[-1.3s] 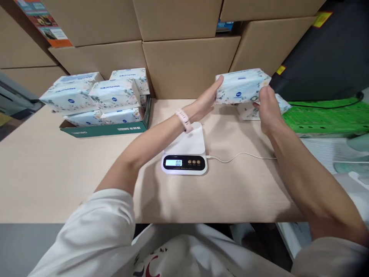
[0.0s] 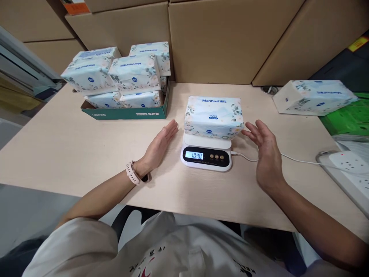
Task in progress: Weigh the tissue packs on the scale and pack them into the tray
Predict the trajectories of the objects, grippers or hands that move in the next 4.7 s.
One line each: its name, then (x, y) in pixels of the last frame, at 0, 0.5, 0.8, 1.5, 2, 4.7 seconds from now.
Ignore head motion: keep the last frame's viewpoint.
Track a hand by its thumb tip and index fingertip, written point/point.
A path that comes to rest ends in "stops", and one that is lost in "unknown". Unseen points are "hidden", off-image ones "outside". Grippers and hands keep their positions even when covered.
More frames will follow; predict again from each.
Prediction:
floral Manhua tissue pack: (213, 116) (213, 116) (213, 116) (213, 116) (213, 116) outside
left hand: (166, 124)/(176, 119) (164, 123)/(178, 119) (164, 122)/(177, 120) (163, 122)/(179, 119) (163, 122)/(179, 119) outside
right hand: (264, 141)/(255, 120) (263, 140)/(253, 121) (262, 142)/(252, 122) (262, 141)/(251, 122) (262, 141)/(252, 122) outside

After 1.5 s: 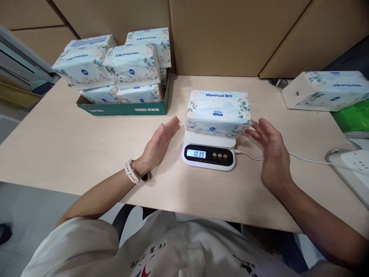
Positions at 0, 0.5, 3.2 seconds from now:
floral Manhua tissue pack: (218, 112) (218, 112) outside
left hand: (163, 119)/(180, 116) (163, 119)/(180, 115) outside
right hand: (270, 140)/(258, 119) (270, 140)/(259, 119) outside

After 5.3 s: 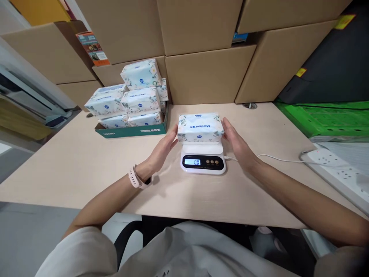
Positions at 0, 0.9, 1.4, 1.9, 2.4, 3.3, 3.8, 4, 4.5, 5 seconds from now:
floral Manhua tissue pack: (200, 128) (201, 127) (201, 127) (201, 127) (201, 127) (191, 131) (135, 82) stops
left hand: (175, 131)/(181, 120) (164, 138)/(175, 132) (164, 138)/(174, 132) (165, 138)/(174, 132) (164, 138)/(173, 131) (172, 133)/(177, 117) (123, 91)/(110, 71) (122, 78)/(118, 71) (103, 94)/(92, 92) (93, 98)/(98, 109)

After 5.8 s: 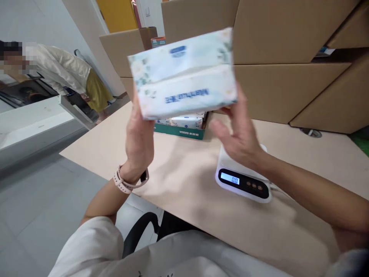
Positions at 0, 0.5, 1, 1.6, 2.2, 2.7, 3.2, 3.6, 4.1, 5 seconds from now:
floral Manhua tissue pack: (183, 75) (264, 143) (255, 147) stops
right hand: (209, 124)/(216, 79) (285, 171)/(281, 144) (297, 171)/(291, 152) (303, 177)/(295, 154) (302, 180)/(298, 156) (302, 181)/(297, 156) (303, 181)/(295, 156) (301, 181)/(293, 156) (299, 181)/(293, 156) (291, 183)/(290, 156)

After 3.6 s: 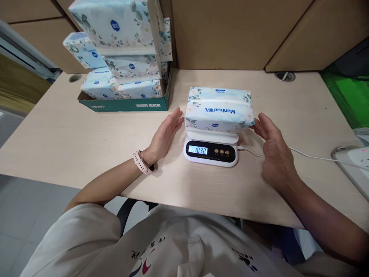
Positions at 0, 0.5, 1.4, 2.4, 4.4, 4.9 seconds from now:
floral Manhua tissue pack: (219, 109) (219, 109) (219, 109) (314, 111) (345, 103) (345, 103)
floral Manhua tissue pack: (114, 22) (114, 22) (114, 22) (114, 22) (218, 111) (221, 110)
left hand: (170, 111)/(184, 105) (169, 111)/(183, 104) (170, 112)/(183, 103) (342, 96)/(299, 89) (186, 121)/(190, 111) unknown
right hand: (263, 141)/(260, 112) (261, 141)/(259, 113) (254, 144)/(257, 112) (347, 97)/(367, 81) (246, 124)/(248, 99) (255, 129)/(245, 107)

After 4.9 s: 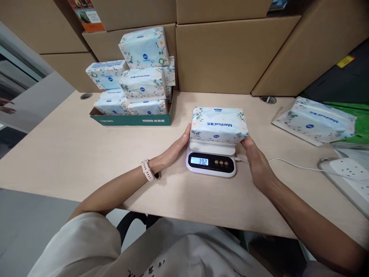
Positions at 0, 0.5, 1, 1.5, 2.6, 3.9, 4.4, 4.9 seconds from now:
floral Manhua tissue pack: (219, 125) (219, 125) (219, 125) (219, 125) (219, 125) (219, 125) (219, 124) (265, 105)
right hand: (249, 142)/(238, 123) (260, 140)/(256, 119) (261, 140)/(257, 119) (262, 142)/(254, 121) (253, 143)/(247, 121) (254, 142)/(247, 121) (252, 143)/(245, 121) (286, 107)/(283, 93)

